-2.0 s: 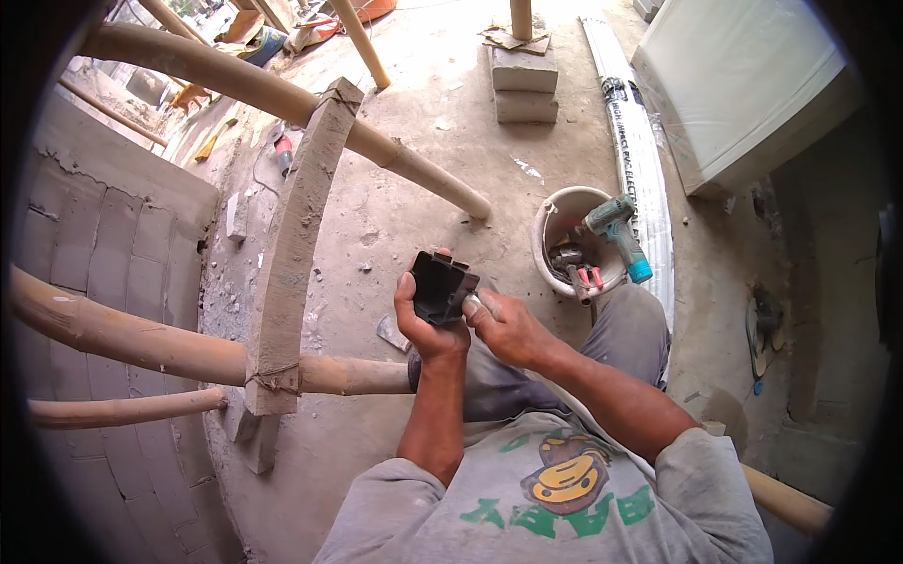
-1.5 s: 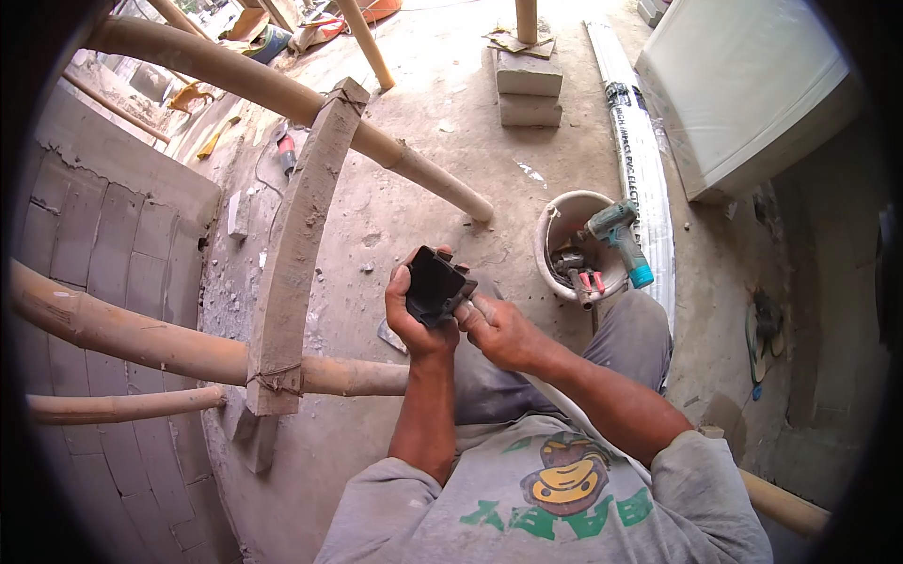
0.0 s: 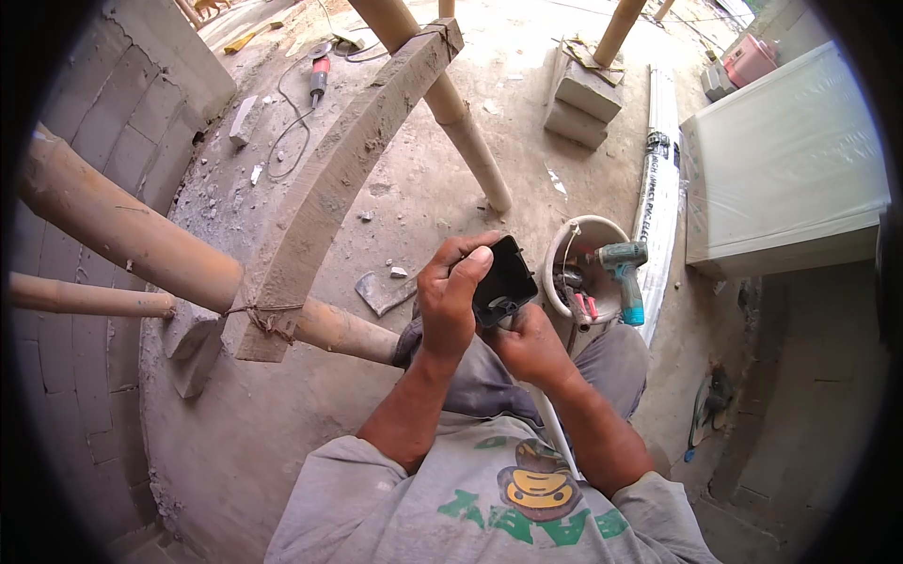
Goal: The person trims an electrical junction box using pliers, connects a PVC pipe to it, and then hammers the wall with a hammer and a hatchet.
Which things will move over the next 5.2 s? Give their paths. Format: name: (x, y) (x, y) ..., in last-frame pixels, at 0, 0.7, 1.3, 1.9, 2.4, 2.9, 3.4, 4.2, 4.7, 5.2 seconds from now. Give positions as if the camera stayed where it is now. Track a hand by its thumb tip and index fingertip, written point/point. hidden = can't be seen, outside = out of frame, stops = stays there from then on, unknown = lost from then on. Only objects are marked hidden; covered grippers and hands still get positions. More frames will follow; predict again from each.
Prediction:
black electrical junction box: (502, 281) (490, 292) (486, 298) (479, 303) (497, 295) (495, 291) (516, 284) (535, 264) (555, 271) (587, 283)
white PVC pipe: (552, 424) (534, 425) (527, 428) (549, 446) (560, 445) (560, 435) (571, 424) (642, 476) (782, 305) (527, 131)
left hand: (478, 255)/(495, 240) (465, 273)/(484, 251) (466, 280)/(478, 256) (463, 279)/(471, 250) (478, 276)/(493, 255) (478, 269)/(491, 247) (508, 259)/(511, 239) (558, 236)/(553, 218) (648, 295)/(635, 286) (562, 193)/(562, 224)
right hand: (473, 318)/(477, 313) (466, 334)/(474, 329) (458, 326)/(463, 309) (489, 371)/(497, 360) (489, 362)/(498, 364) (486, 357)/(499, 363) (638, 474)/(624, 492) outside unknown

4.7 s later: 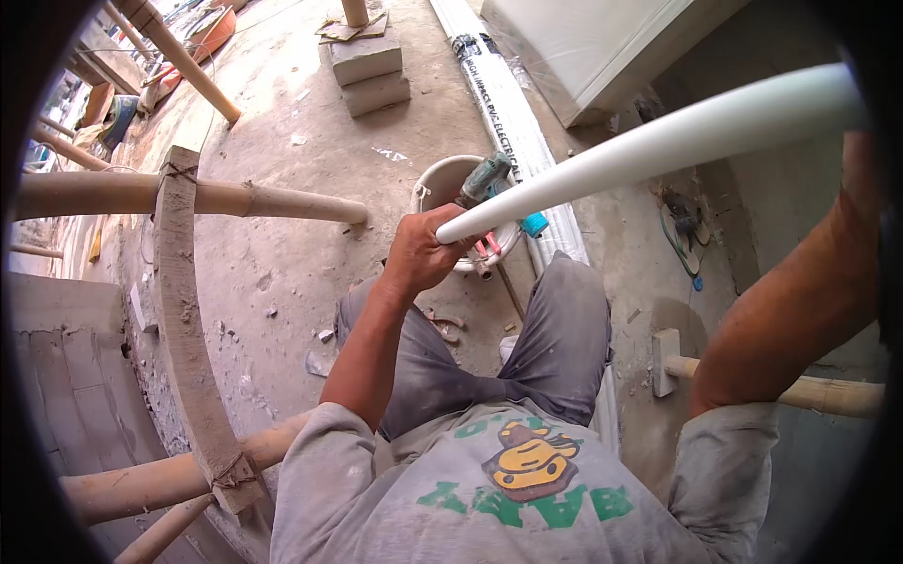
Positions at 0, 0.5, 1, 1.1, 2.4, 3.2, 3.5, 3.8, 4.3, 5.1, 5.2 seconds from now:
black electrical junction box: (410, 259) (416, 270) (410, 276) (408, 275) (398, 306) (400, 318) (398, 313) (397, 307) (397, 305) (395, 296) (395, 296)
white PVC pipe: (621, 159) (252, 210) (229, 259) (229, 259) (237, 240) (244, 234) (240, 240) (238, 249) (221, 237) (216, 242) (212, 243)
left hand: (486, 233)/(475, 227) (329, 220)/(356, 239) (313, 257)/(341, 270) (315, 256)/(343, 271) (332, 258)/(355, 277) (330, 260)/(356, 282) (332, 261)/(355, 284) (330, 263)/(352, 284) (326, 261)/(350, 282) stops

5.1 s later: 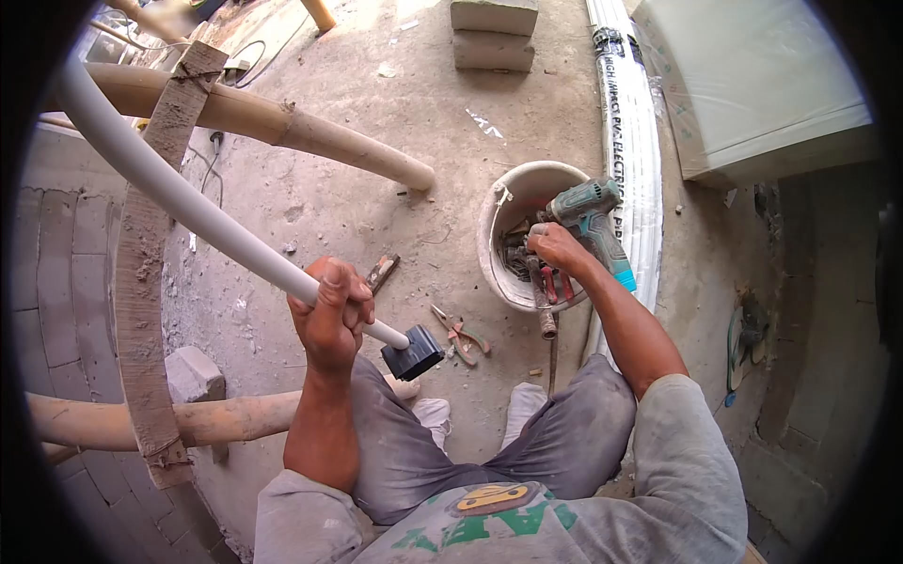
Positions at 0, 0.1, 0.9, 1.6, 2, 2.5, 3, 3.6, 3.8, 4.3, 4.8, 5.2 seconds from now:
claw hammer: (539, 289) (539, 289) (546, 260) hidden hidden hidden hidden hidden hidden hidden hidden hidden
right hand: (532, 243)/(530, 248) (529, 252)/(532, 253) (531, 230)/(540, 235) (743, 68)/(726, 83) unknown

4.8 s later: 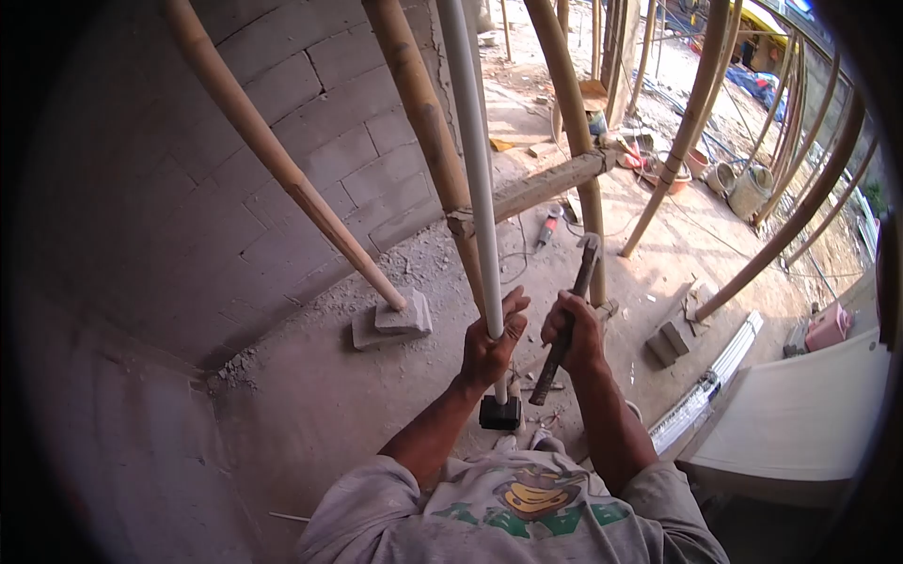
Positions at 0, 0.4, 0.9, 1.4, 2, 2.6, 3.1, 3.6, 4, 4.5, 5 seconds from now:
black electrical junction box: (499, 413) (519, 443) (512, 448) (559, 458) (572, 445) (592, 454) (578, 462) (621, 420) (618, 383) (545, 403) (548, 386)
white PVC pipe: (478, 176) (507, 209) (551, 214) (569, 219) (611, 265) (674, 299) (684, 309) (632, 251) (621, 313) (541, 385) (509, 321)
claw hammer: (567, 321) (566, 320) (571, 330) (579, 355) (646, 377) (670, 388) (642, 405) (617, 465) (586, 423) (554, 398) (542, 404)
bunch of nails: hidden hidden hidden hidden (636, 366) (650, 378) (629, 395) (624, 381) (608, 358) (562, 359) (519, 359)
left hand: (522, 318)/(518, 291) (541, 330)/(536, 307) (552, 337)/(547, 334) (573, 357)/(565, 349) (602, 371)/(593, 376) (639, 391)/(629, 392) (630, 403)/(622, 402) (630, 380)/(620, 383) (612, 353)/(603, 355) (548, 356)/(552, 354) (519, 354)/(512, 350)
right hand: (566, 294)/(562, 312) (568, 294)/(558, 299) (566, 310)/(557, 299) (578, 334)/(567, 323) (652, 354)/(639, 353) (672, 367)/(661, 373) (638, 385)/(629, 391) (613, 451)/(613, 457) (589, 434)/(588, 430) (546, 389)/(546, 382) (546, 412)/(547, 410)

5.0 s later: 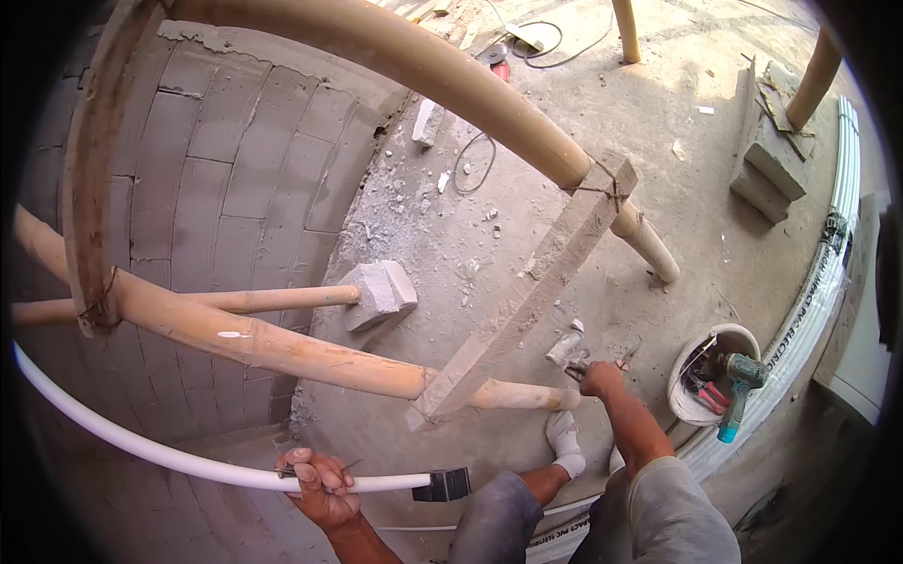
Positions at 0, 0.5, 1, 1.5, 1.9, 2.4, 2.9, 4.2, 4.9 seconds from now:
black electrical junction box: (442, 485) outside hidden (114, 524) hidden hidden hidden hidden hidden
white PVC pipe: (176, 460) (45, 196) hidden hidden hidden hidden hidden hidden hidden
claw hammer: (581, 372) outside hidden hidden hidden hidden hidden hidden hidden
hatchet: (573, 361) (559, 529) hidden hidden hidden hidden hidden hidden hidden
left hand: (296, 469)/(299, 452) (164, 528)/(185, 532) unknown
right hand: (589, 388)/(594, 378) outside/(576, 553) unknown

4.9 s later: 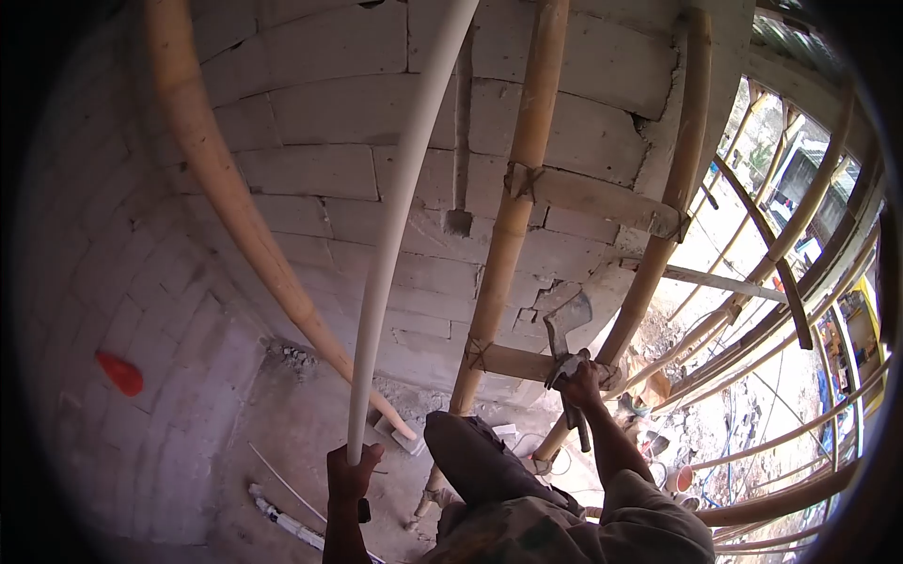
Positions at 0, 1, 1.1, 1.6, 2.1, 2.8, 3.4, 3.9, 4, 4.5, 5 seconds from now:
black electrical junction box: (364, 510) (391, 483) (395, 481) (393, 487) (353, 468) hidden hidden hidden hidden hidden hidden
white PVC pipe: (395, 219) (312, 237) (304, 255) (442, 208) (635, 223) (398, 135) (297, 113) (206, 143) (203, 142) (254, 123) (155, 205)
claw hammer: (576, 399) (410, 398) (409, 396) (427, 393) (510, 341) (653, 232) (722, 49) (731, 19) (736, 23) outside outside
hatchet: (562, 360) (399, 356) (403, 364) (418, 383) (422, 400) (381, 370) (355, 312) (343, 302) (341, 314) (339, 321) (330, 311)
left hand: (381, 448)/(376, 458) (394, 422)/(388, 412) (395, 418)/(389, 408) (425, 427)/(415, 417) (425, 440)/(417, 432) (382, 411)/(378, 412) (365, 356)/(358, 355) (353, 342)/(350, 345) (353, 353)/(351, 354) (350, 359)/(344, 358) (352, 343)/(324, 360)
right hand: (554, 381)/(566, 367) (385, 379)/(385, 373) (390, 385)/(393, 380) (417, 404)/(415, 392) (470, 384)/(467, 375) (624, 250)/(626, 253) (713, 73)/(710, 87) (705, 33)/(716, 43) (710, 34)/(719, 43) outside/(741, 9) outside

